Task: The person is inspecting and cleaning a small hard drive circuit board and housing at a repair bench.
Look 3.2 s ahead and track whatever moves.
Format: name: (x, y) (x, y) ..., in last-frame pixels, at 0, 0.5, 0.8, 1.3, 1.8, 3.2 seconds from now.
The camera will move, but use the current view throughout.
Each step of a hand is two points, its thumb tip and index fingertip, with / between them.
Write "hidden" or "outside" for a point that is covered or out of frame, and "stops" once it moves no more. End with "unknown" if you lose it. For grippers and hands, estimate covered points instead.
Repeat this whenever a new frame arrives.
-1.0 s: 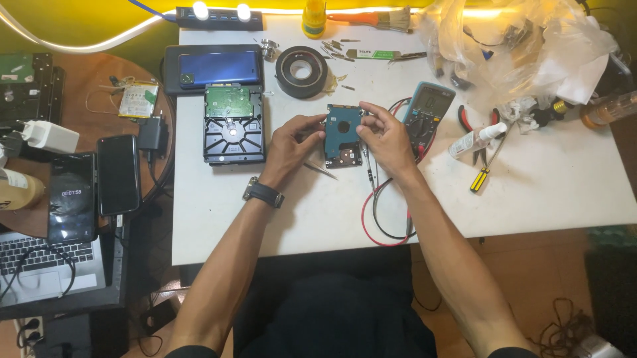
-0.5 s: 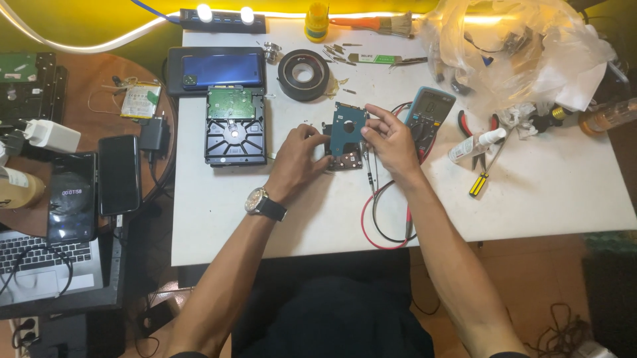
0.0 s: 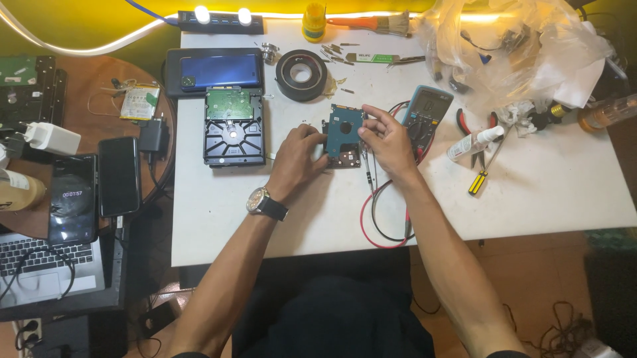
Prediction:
left hand: (327, 156)/(329, 139) (322, 141)/(325, 125) (322, 144)/(324, 127) (323, 145)/(324, 128) (320, 143)/(325, 127) (321, 146)/(323, 132)

